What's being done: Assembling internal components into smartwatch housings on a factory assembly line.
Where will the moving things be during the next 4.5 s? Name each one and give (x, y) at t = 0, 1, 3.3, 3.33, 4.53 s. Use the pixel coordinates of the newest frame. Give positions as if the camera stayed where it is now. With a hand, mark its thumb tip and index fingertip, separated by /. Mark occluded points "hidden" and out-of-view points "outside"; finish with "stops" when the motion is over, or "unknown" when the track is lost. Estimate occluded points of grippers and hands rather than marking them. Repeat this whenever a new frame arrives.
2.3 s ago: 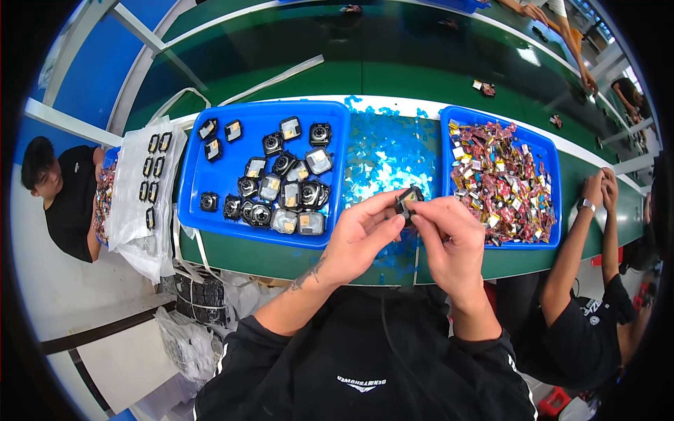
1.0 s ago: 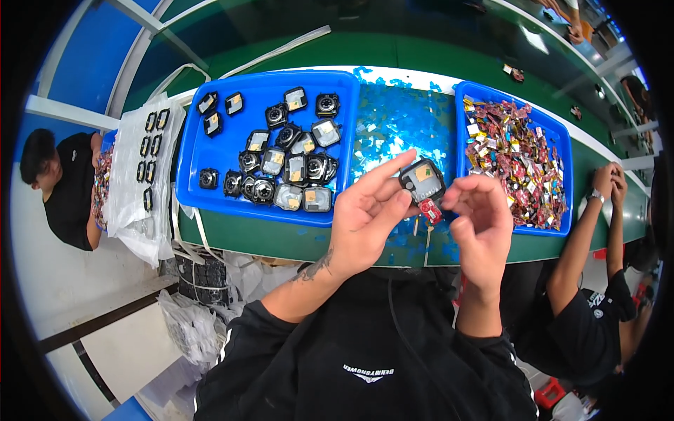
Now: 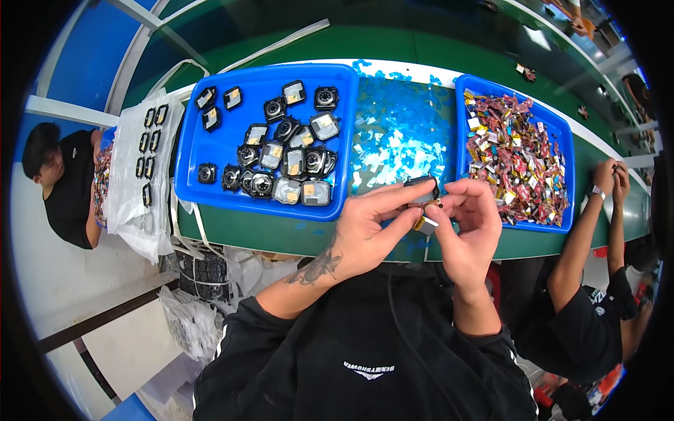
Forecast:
black smartwatch housing: (421, 189) (447, 53) (520, 76) stops
black smartwatch housing: (295, 161) (296, 162) (435, 171) (434, 171) (423, 177)
red circuit board with battery: (425, 221) (451, 39) (518, 65) stops
left hand: (415, 214)/(427, 184) (310, 171)/(294, 145) (445, 210)/(445, 195) (443, 208)/(443, 195) (415, 179)/(424, 154)
right hand: (428, 209)/(446, 186) (448, 64)/(461, 46) (460, 195)/(466, 191) (458, 194)/(464, 190) (433, 181)/(434, 166)

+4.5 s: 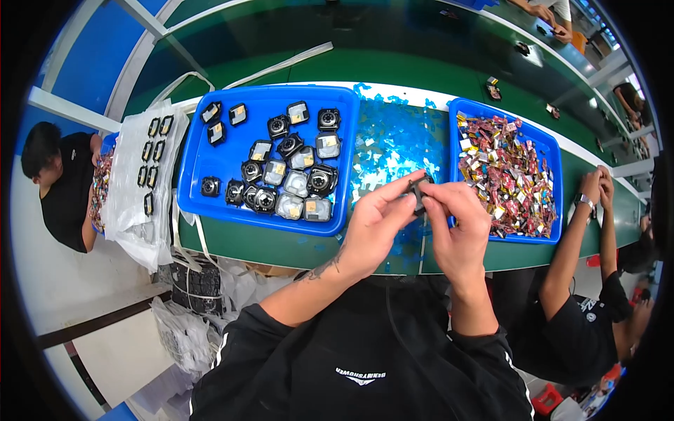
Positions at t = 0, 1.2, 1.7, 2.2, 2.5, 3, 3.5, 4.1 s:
black smartwatch housing: (419, 194) (413, 194) (420, 210) (407, 219) (405, 219) (410, 208) (378, 206) (432, 78)
red circuit board with battery: hidden (414, 216) (422, 235) (415, 229) (414, 225) (406, 221) (361, 219) (421, 74)
left hand: (411, 197)/(420, 173) (400, 200)/(409, 174) (412, 238)/(433, 219) (405, 235)/(410, 226) (404, 238)/(418, 219) (407, 231)/(414, 201) (398, 227)/(386, 172) (317, 186)/(306, 152)
right hand: (428, 198)/(429, 184) (427, 230)/(437, 215) (441, 229)/(441, 227) (435, 233)/(434, 227) (425, 229)/(437, 214) (420, 223)/(435, 223) (409, 217)/(423, 189) (441, 78)/(450, 70)

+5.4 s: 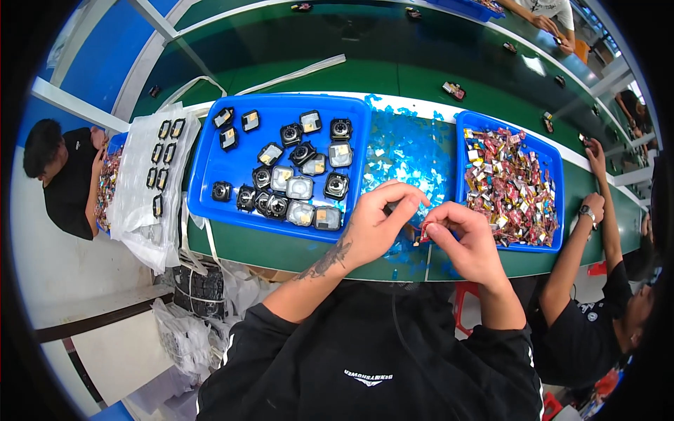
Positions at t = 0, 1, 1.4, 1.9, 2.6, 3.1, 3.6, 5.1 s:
black smartwatch housing: (392, 207) (391, 220) (391, 225) (391, 221) (408, 197) (425, 201) (424, 200) (415, 219)
red circuit board with battery: (421, 234) (412, 263) (416, 221) (415, 234) (416, 219) (422, 233) (424, 232) (427, 243)
left hand: (420, 203)/(425, 196) (420, 243)/(418, 246) (418, 234)/(416, 228) (416, 225)/(417, 223) (407, 207)/(405, 175) (414, 218)/(420, 190) (414, 220)/(422, 192) (408, 237)/(425, 222)
right hand: (431, 224)/(427, 223) (425, 231)/(421, 226) (425, 216)/(428, 211) (430, 215)/(427, 194) (422, 223)/(422, 209) (431, 217)/(434, 211) (430, 212)/(431, 206) (437, 243)/(439, 233)

